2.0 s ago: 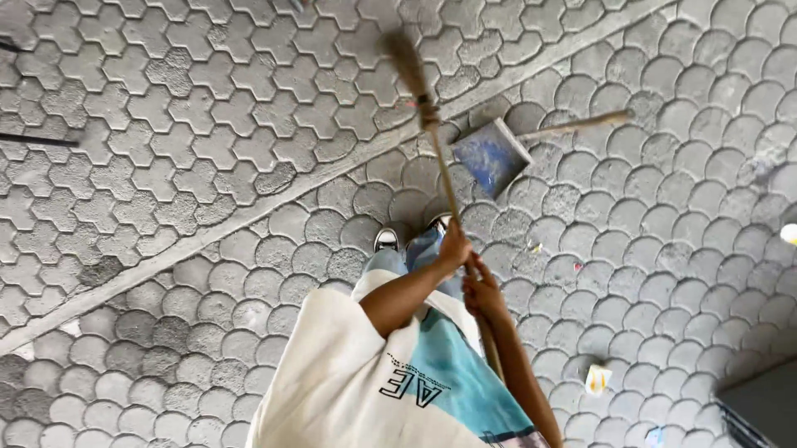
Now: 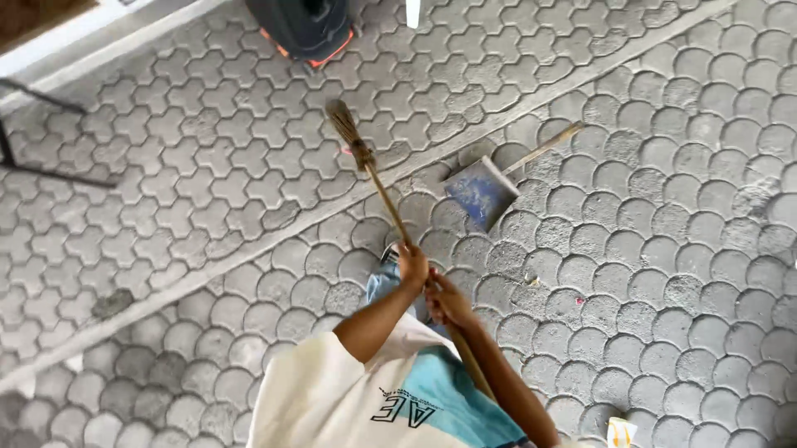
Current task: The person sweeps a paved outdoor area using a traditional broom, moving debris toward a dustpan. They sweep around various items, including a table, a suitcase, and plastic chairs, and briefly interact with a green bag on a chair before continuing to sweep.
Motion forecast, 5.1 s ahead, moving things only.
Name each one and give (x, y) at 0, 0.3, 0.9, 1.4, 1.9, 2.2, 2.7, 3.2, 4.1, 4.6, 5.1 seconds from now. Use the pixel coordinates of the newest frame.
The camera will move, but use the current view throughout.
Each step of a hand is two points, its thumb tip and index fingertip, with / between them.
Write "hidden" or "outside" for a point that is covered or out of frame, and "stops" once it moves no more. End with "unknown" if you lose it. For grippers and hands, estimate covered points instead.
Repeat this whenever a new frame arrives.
straw broom with wooden handle: (395, 218) (452, 204) (417, 173) (393, 139) (481, 133) (449, 130) (440, 92) (480, 69) (460, 40) (511, 88) (488, 5)
left hand: (422, 248)/(415, 243) (467, 252)/(460, 242) (431, 209)/(425, 198) (417, 169)/(406, 168) (495, 182)/(479, 176) (468, 156)/(452, 152) (452, 126)/(440, 124) (475, 110)/(470, 108) (452, 71)/(447, 69) (493, 134)/(489, 131) (485, 44)/(481, 52)
right hand: (436, 293)/(434, 275) (462, 296)/(466, 272) (423, 246)/(428, 229) (417, 209)/(423, 192) (493, 207)/(498, 194) (463, 192)/(467, 178) (442, 162)/(451, 151) (443, 127)/(458, 121) (426, 93)/(442, 88) (469, 131)/(485, 130) (468, 64)/(481, 57)

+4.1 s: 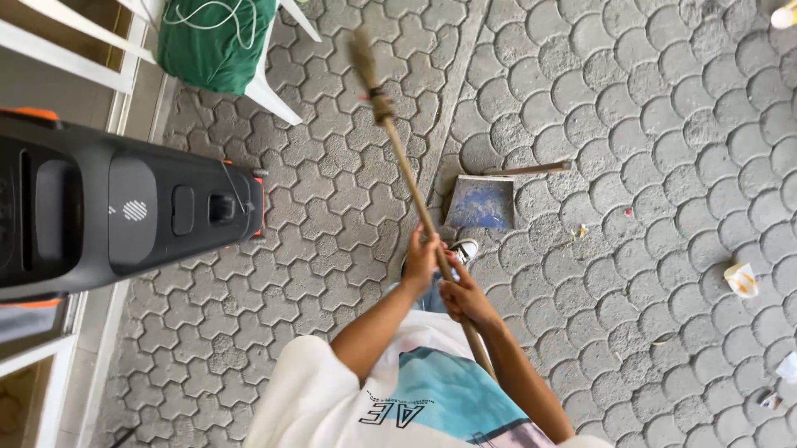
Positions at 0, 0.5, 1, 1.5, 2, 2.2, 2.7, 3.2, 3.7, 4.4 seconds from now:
straw broom with wooden handle: (417, 199) (493, 197) (414, 151) (472, 113) (414, 113) (448, 124) (397, 103) (382, 67) (490, 72) outside
left hand: (437, 232)/(422, 221) (510, 241)/(496, 229) (438, 179)/(437, 183) (480, 170)/(479, 170) (427, 149)/(425, 149) (459, 165)/(455, 165) (408, 128)/(408, 127) (398, 93)/(398, 91) (496, 117)/(488, 117) (533, 28)/(537, 34)
right hand: (443, 284)/(446, 258) (513, 293)/(516, 267) (454, 229)/(452, 204) (461, 206)/(473, 182) (419, 179)/(429, 162) (440, 195)/(454, 179) (403, 161)/(410, 144) (401, 134)/(408, 115) (488, 143)/(497, 128) (520, 66)/(521, 69)

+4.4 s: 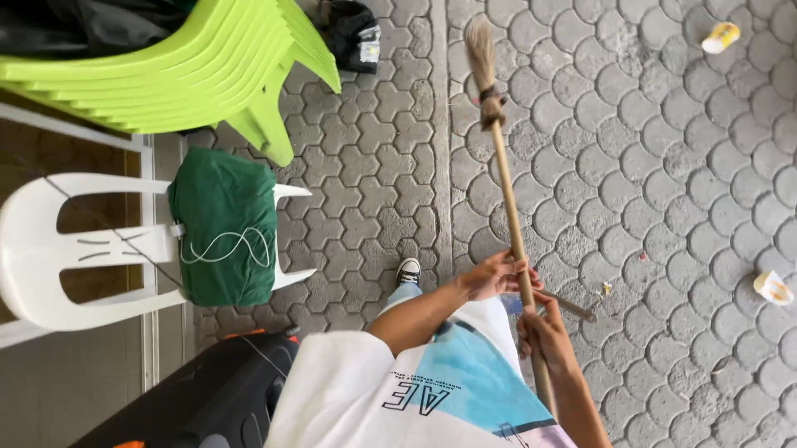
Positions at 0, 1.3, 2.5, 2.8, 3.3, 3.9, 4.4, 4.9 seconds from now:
straw broom with wooden handle: (509, 199) outside outside outside outside outside outside outside
small black patterned cloth bag: (352, 37) (352, 37) (340, 39) outside outside outside outside (213, 80)
left hand: (525, 265)/(529, 262) outside (360, 27)/(348, 24) outside outside outside outside outside
right hand: (528, 309)/(526, 296) outside outside outside outside outside outside outside

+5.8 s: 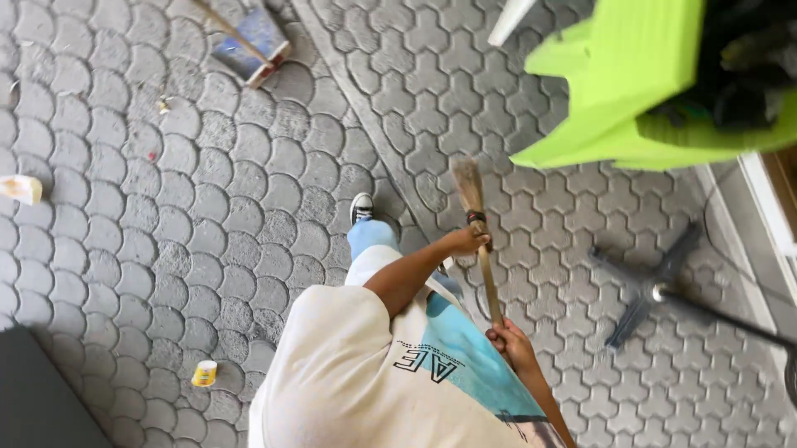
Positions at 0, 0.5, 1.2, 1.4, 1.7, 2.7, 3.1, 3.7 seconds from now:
straw broom with wooden handle: (486, 271) (354, 100) outside outside outside outside outside outside
left hand: (488, 237)/(476, 238) (330, 85)/(336, 96) outside outside outside outside outside outside
right hand: (497, 324)/(492, 314) (380, 127)/(379, 123) outside outside outside outside outside outside

